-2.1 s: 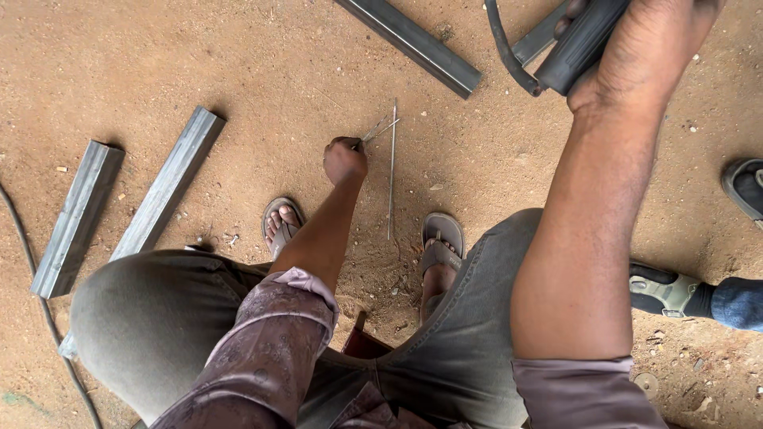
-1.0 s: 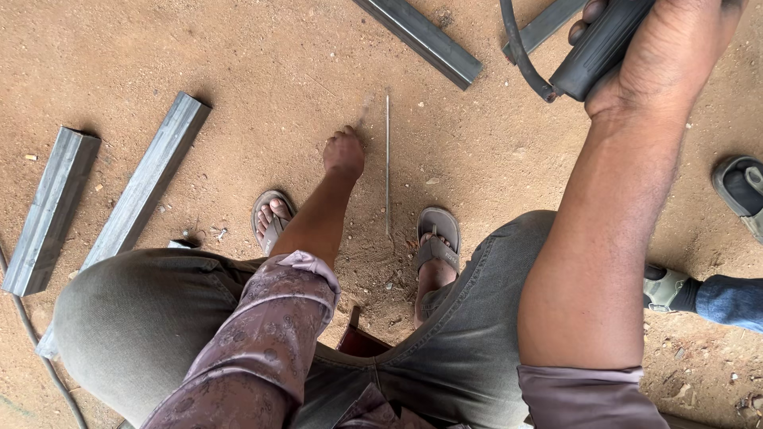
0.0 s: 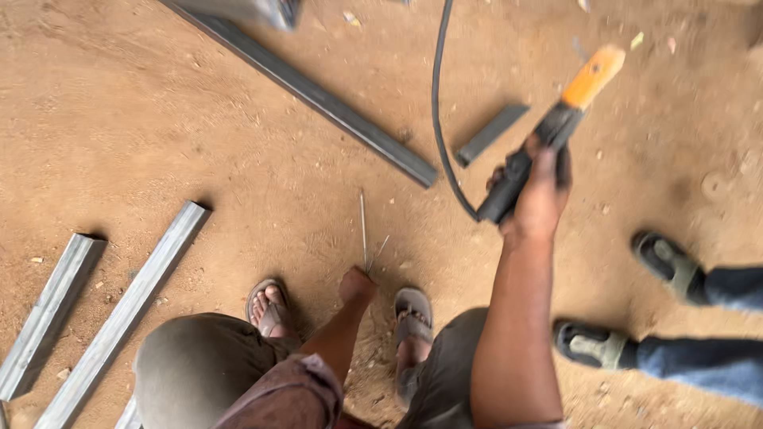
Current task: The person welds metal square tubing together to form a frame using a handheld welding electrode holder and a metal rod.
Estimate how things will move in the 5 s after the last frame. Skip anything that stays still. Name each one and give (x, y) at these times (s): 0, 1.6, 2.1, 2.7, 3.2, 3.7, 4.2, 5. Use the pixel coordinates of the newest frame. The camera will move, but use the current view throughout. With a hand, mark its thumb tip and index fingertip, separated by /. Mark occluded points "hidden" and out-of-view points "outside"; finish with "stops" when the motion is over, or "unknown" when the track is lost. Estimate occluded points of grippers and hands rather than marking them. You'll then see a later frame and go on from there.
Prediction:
black and orange electrode holder: (551, 133) outside hidden outside outside outside outside outside
long welding rod: (364, 241) outside outside hidden hidden hidden hidden hidden
short welding rods: (378, 254) (36, 426) outside outside outside hidden hidden outside
left hand: (380, 276)/(364, 277) (88, 410)/(96, 407) outside outside outside unknown
right hand: (538, 142)/(536, 143) outside unknown

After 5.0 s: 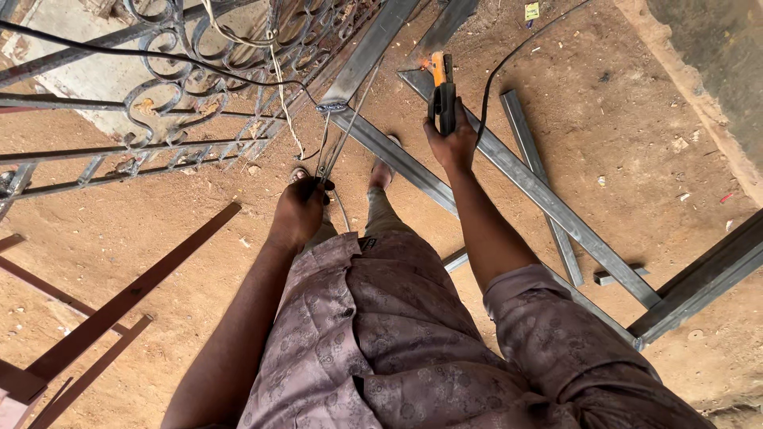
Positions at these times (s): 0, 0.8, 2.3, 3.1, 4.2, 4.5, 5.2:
black and orange electrode holder: (444, 95) (445, 93) (437, 89) (433, 90) (430, 94) (428, 92) (383, 135)
right hand: (425, 120)/(461, 96) (427, 118)/(456, 93) (421, 113)/(447, 93) (418, 123)/(442, 95) (416, 121)/(442, 101) (414, 121)/(442, 98) (370, 156)/(384, 146)

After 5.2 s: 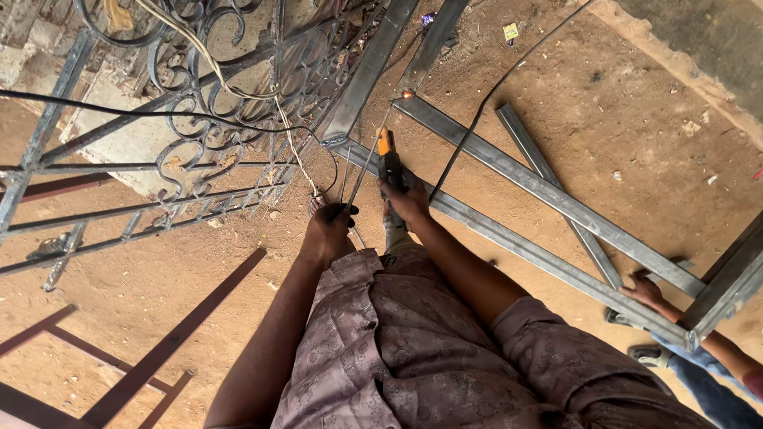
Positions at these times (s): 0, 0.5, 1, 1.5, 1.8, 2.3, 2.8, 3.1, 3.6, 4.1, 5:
black and orange electrode holder: (390, 161) (413, 137) (432, 123) (430, 117) stops
long welding rod: (365, 164) (369, 127) (386, 111) (387, 109) (389, 107) stops
short welding rods: (345, 179) (361, 141) hidden hidden hidden hidden hidden hidden hidden hidden hidden
left hand: (347, 208)/(356, 210) (379, 161)/(378, 174) (421, 150)/(413, 161) (428, 148)/(420, 155) (430, 150)/(420, 155) (430, 156)/(422, 159) (433, 155)/(423, 162) (432, 156)/(421, 158) (433, 156)/(425, 161) stops
right hand: (380, 181)/(392, 171) (399, 163)/(428, 147) (421, 150)/(443, 132) (418, 143)/(441, 125) (420, 144)/(443, 126) stops

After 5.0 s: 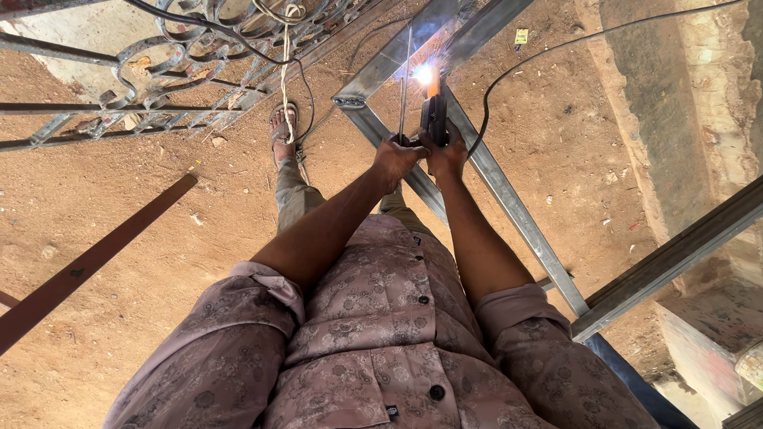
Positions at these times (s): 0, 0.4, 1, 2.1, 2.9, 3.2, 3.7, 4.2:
black and orange electrode holder: (435, 107) (433, 109) (432, 108) (447, 101) (492, 148) (485, 151) (457, 208) (502, 184)
left hand: (428, 154)/(418, 155) (427, 153)/(417, 152) (425, 150)/(412, 143) (411, 132)/(402, 138) (315, 144)/(198, 15) unknown
right hand: (420, 133)/(443, 122) (421, 133)/(445, 121) (419, 131)/(440, 121) (430, 123)/(454, 119) (473, 152)/(472, 150) (471, 153)/(469, 153) (450, 201)/(443, 197) (483, 199)/(492, 183)

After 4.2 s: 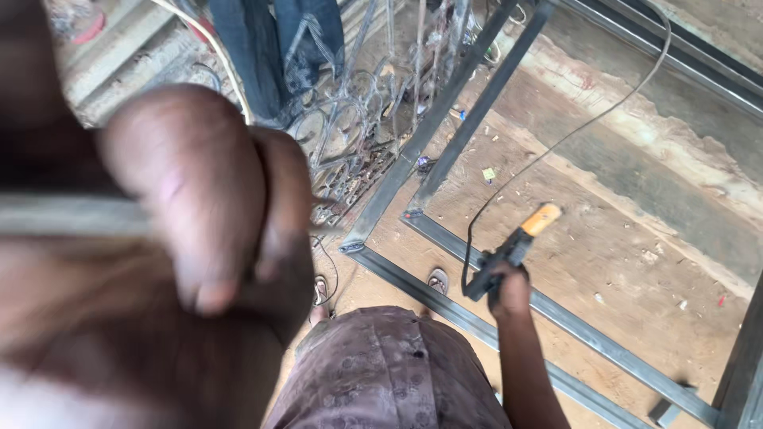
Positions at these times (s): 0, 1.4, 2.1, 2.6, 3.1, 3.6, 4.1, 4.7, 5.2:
black and orange electrode holder: (513, 250) (507, 269) (502, 260) (505, 288) (519, 366) (539, 310) (500, 302) (468, 337) (470, 326)
long welding rod: (83, 217) (441, 230) (405, 222) (401, 220) (434, 269) (474, 228) (412, 231) (390, 260) (439, 236)
short welding rods: hidden (381, 243) (355, 224) (364, 207) (400, 247) (352, 225) (400, 255) (380, 266) (382, 272)
left hand: (204, 171)/(280, 184) (369, 241)/(367, 235) (329, 230)/(340, 215) (341, 222)/(344, 210) (389, 266)/(387, 258) (357, 244)/(358, 256) (405, 268)/(412, 266) (383, 261)/(386, 262) (388, 287)/(395, 286)
right hand: (503, 268)/(504, 253) (496, 286)/(486, 279) (477, 286)/(509, 249) (516, 295)/(504, 282) (529, 374)/(513, 380) (512, 348)/(545, 316) (480, 337)/(502, 299) (453, 379)/(482, 340) (436, 356)/(469, 342)

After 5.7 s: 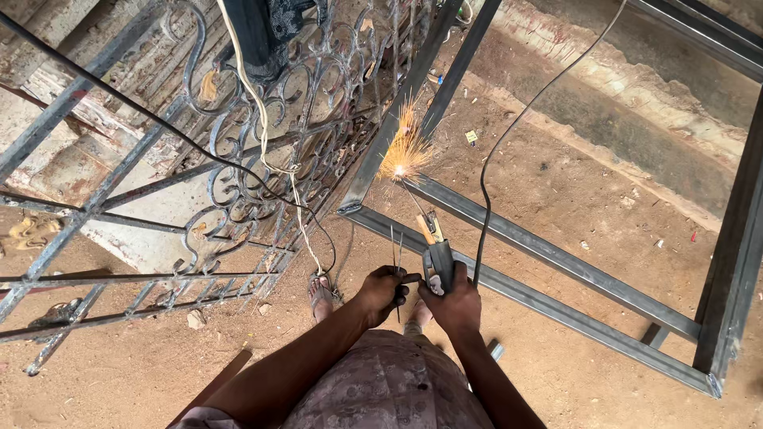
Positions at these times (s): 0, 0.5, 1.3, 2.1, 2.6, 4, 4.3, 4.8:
black and orange electrode holder: (438, 253) (441, 253) (441, 253) (454, 248) (444, 245) (445, 252) stops
short welding rods: (397, 256) (400, 255) (400, 255) (408, 242) (404, 240) (409, 247) stops
left hand: (401, 274)/(405, 273) (405, 271)/(406, 272) (406, 271)/(407, 272) (412, 249)/(417, 249) (409, 253)/(416, 253) (415, 263)/(420, 263) stops

